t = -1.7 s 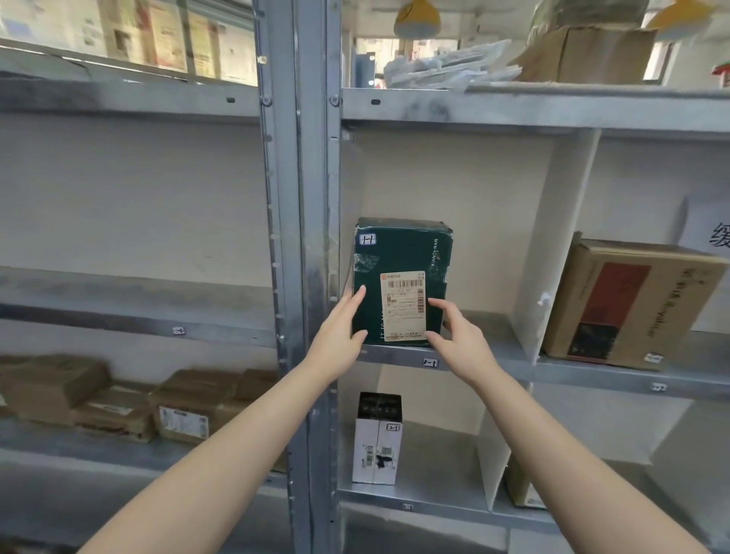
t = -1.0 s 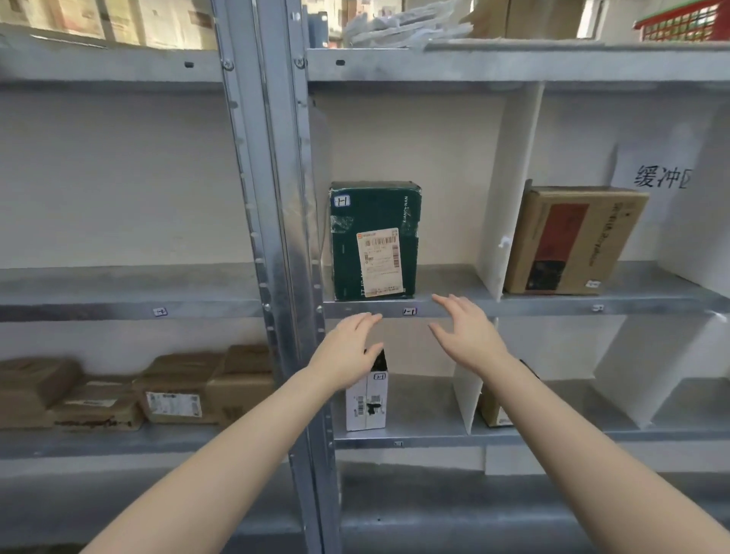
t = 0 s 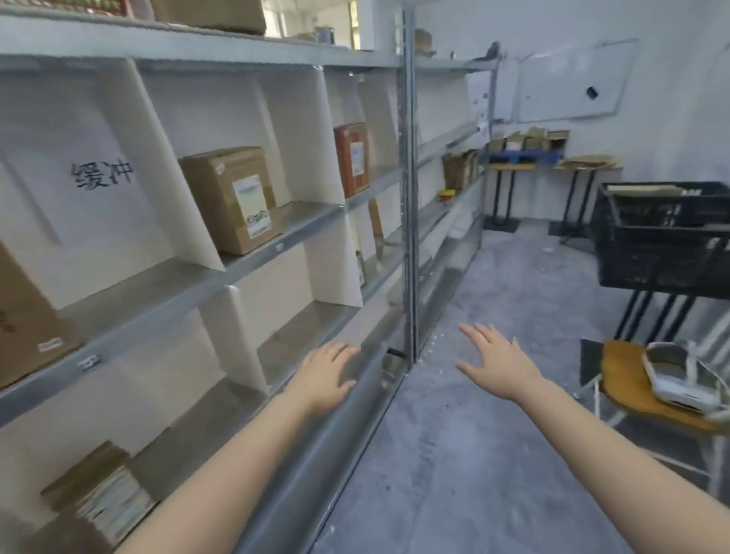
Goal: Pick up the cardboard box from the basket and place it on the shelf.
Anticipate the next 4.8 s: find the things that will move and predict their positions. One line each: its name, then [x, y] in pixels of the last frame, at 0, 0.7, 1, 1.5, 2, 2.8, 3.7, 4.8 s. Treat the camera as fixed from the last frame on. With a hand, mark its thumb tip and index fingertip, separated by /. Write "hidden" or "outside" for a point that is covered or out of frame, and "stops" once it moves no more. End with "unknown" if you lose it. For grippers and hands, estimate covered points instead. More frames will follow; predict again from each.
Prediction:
flat taped cardboard box with marker letters: hidden [713, 236] [713, 236] [713, 236] [713, 236] [713, 236] [720, 233] [714, 184]
left hand: [354, 377]/[355, 344] [486, 237]/[494, 222] [521, 226]/[532, 214] [550, 192]/[561, 185] [601, 180]/[615, 174] [677, 213]/[694, 211] [695, 230]/[708, 222] [684, 191]/[712, 182]
right hand: [456, 359]/[460, 322] [532, 242]/[547, 227] [560, 226]/[577, 214] [586, 197]/[600, 189] [629, 192]/[650, 187] [697, 226]/[725, 224] [718, 246]/outside [691, 194]/[725, 186]

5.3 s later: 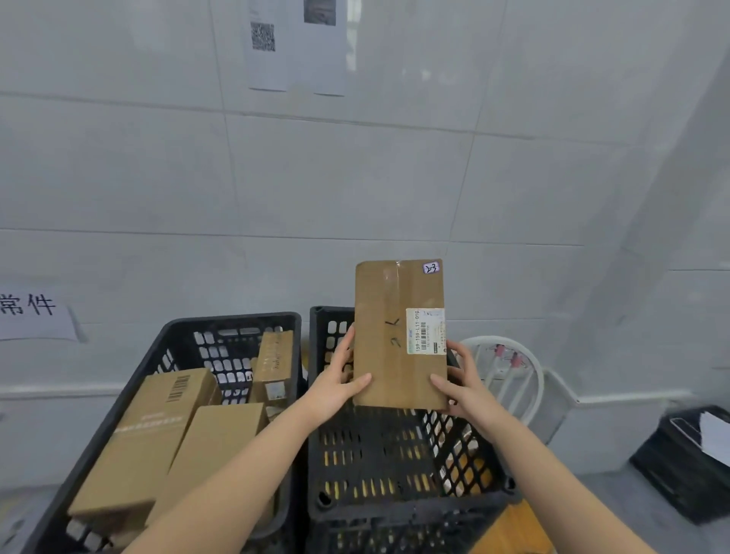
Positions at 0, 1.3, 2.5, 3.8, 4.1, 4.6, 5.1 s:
flat taped cardboard box with marker letters: [400, 334] outside outside outside outside outside outside
left hand: [376, 374]/[356, 323] [726, 389]/[727, 334] outside outside outside outside outside
right hand: [427, 377]/[442, 343] outside outside unknown

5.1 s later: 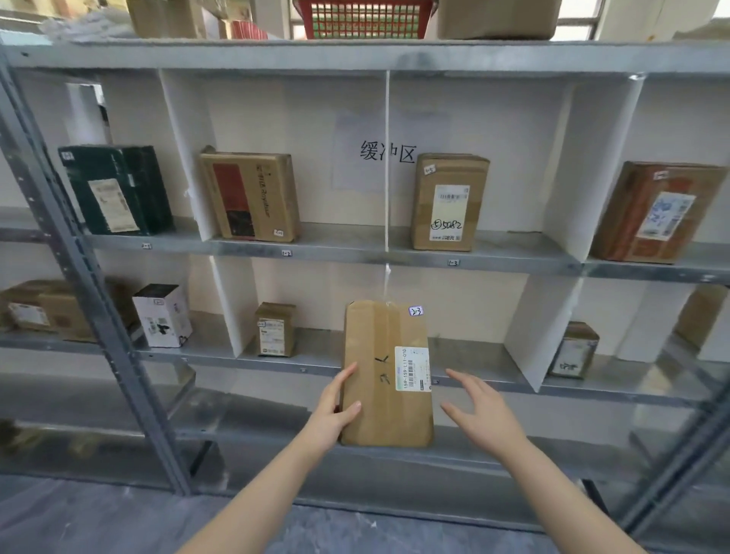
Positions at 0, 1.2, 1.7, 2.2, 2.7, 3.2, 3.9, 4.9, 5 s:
flat taped cardboard box with marker letters: [388, 374] [497, 319] [458, 332] [455, 328] [454, 322] [454, 322] [454, 322] hidden hidden
left hand: [361, 398]/[357, 362] [445, 356]/[439, 330] [414, 362]/[425, 340] [409, 366]/[414, 348] [417, 370]/[407, 351] [460, 400]/[450, 373] [635, 426]/[642, 399] outside outside
right hand: [444, 400]/[447, 368] [489, 366]/[483, 341] [456, 360]/[454, 341] [452, 370]/[451, 353] [451, 370]/[452, 354] [491, 395]/[491, 373] outside outside outside

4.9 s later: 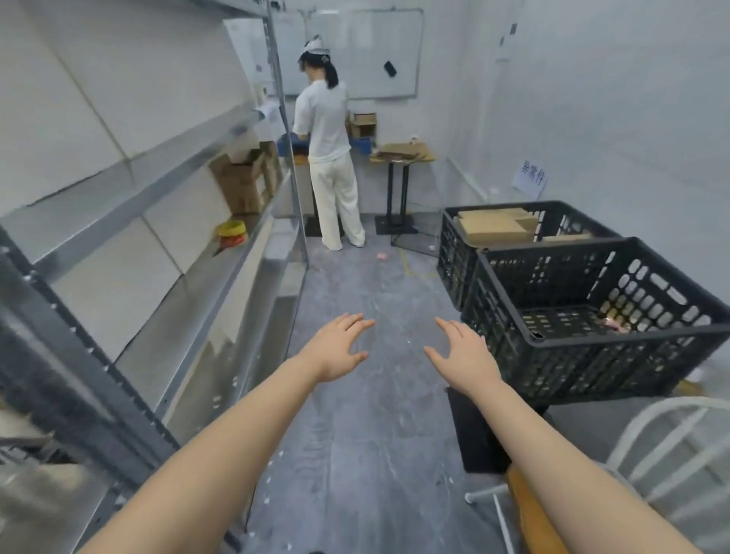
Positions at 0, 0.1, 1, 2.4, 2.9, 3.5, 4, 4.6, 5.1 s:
small cardboard box with red-printed tape and handwritten label: [495, 228] [495, 228] [495, 228] [543, 149] [554, 126] [556, 136] [552, 140] [554, 144] [547, 141]
left hand: [368, 347]/[370, 315] [369, 316]/[373, 287] [452, 210]/[462, 202] [510, 155]/[531, 140] [517, 138]/[538, 111] [521, 139]/[542, 115] [526, 128]/[542, 117] [517, 142]/[535, 121] [510, 139]/[529, 120]
right hand: [426, 345]/[439, 317] [423, 316]/[438, 293] [476, 215]/[493, 211] [520, 156]/[535, 139] [530, 130]/[561, 124] [535, 147]/[554, 135] [532, 134]/[554, 137] [532, 159]/[544, 139] [522, 151]/[537, 139]

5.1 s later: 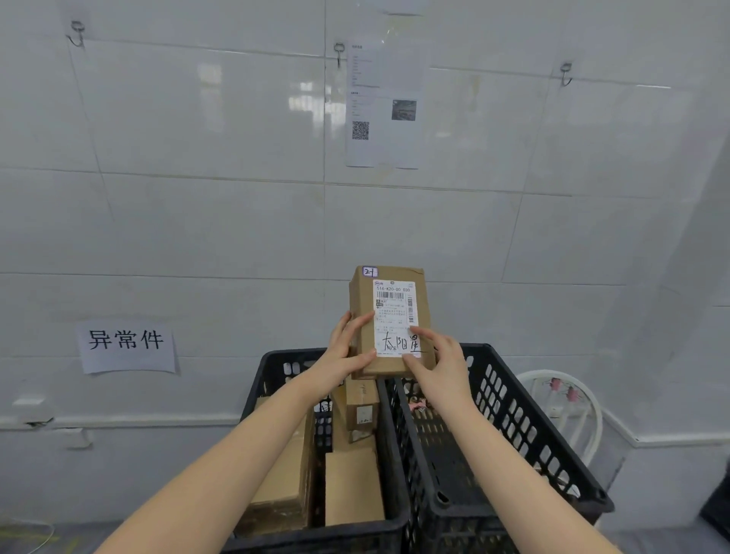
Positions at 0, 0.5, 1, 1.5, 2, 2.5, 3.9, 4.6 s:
small cardboard box with red-printed tape and handwritten label: [391, 320] [456, 346] [694, 385] outside outside outside outside hidden
left hand: [385, 350]/[378, 310] [443, 379]/[439, 334] [657, 413]/[653, 363] outside outside outside outside unknown
right hand: [405, 353]/[411, 327] [502, 381]/[508, 359] outside outside outside outside outside unknown

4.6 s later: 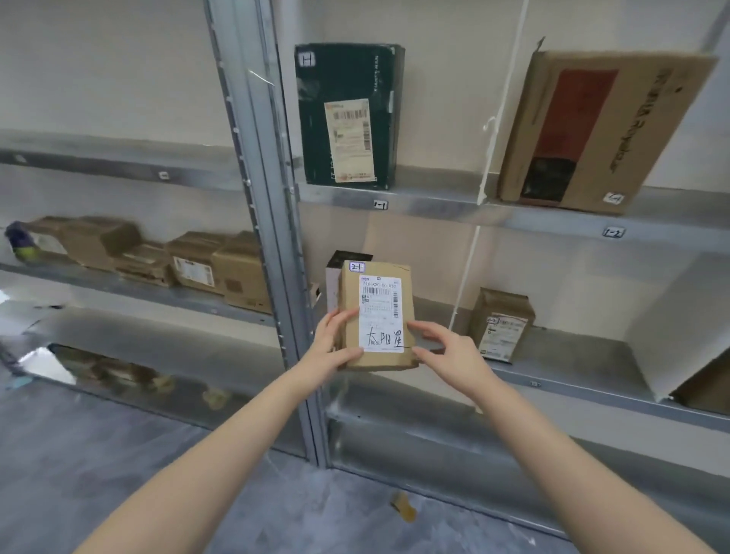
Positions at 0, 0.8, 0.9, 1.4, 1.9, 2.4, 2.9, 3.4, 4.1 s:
small cardboard box with red-printed tape and handwritten label: [378, 315] [404, 306] [403, 305] [402, 303] [402, 303] [402, 303] hidden hidden hidden
left hand: [370, 348]/[363, 306] [381, 335]/[388, 307] [377, 336]/[385, 310] [376, 351]/[378, 322] [364, 350]/[373, 321] [560, 436]/[573, 401] outside unknown
right hand: [415, 348]/[409, 322] [412, 343]/[415, 319] [409, 344]/[413, 320] [412, 356]/[420, 333] [422, 356]/[432, 332] [704, 501]/outside unknown

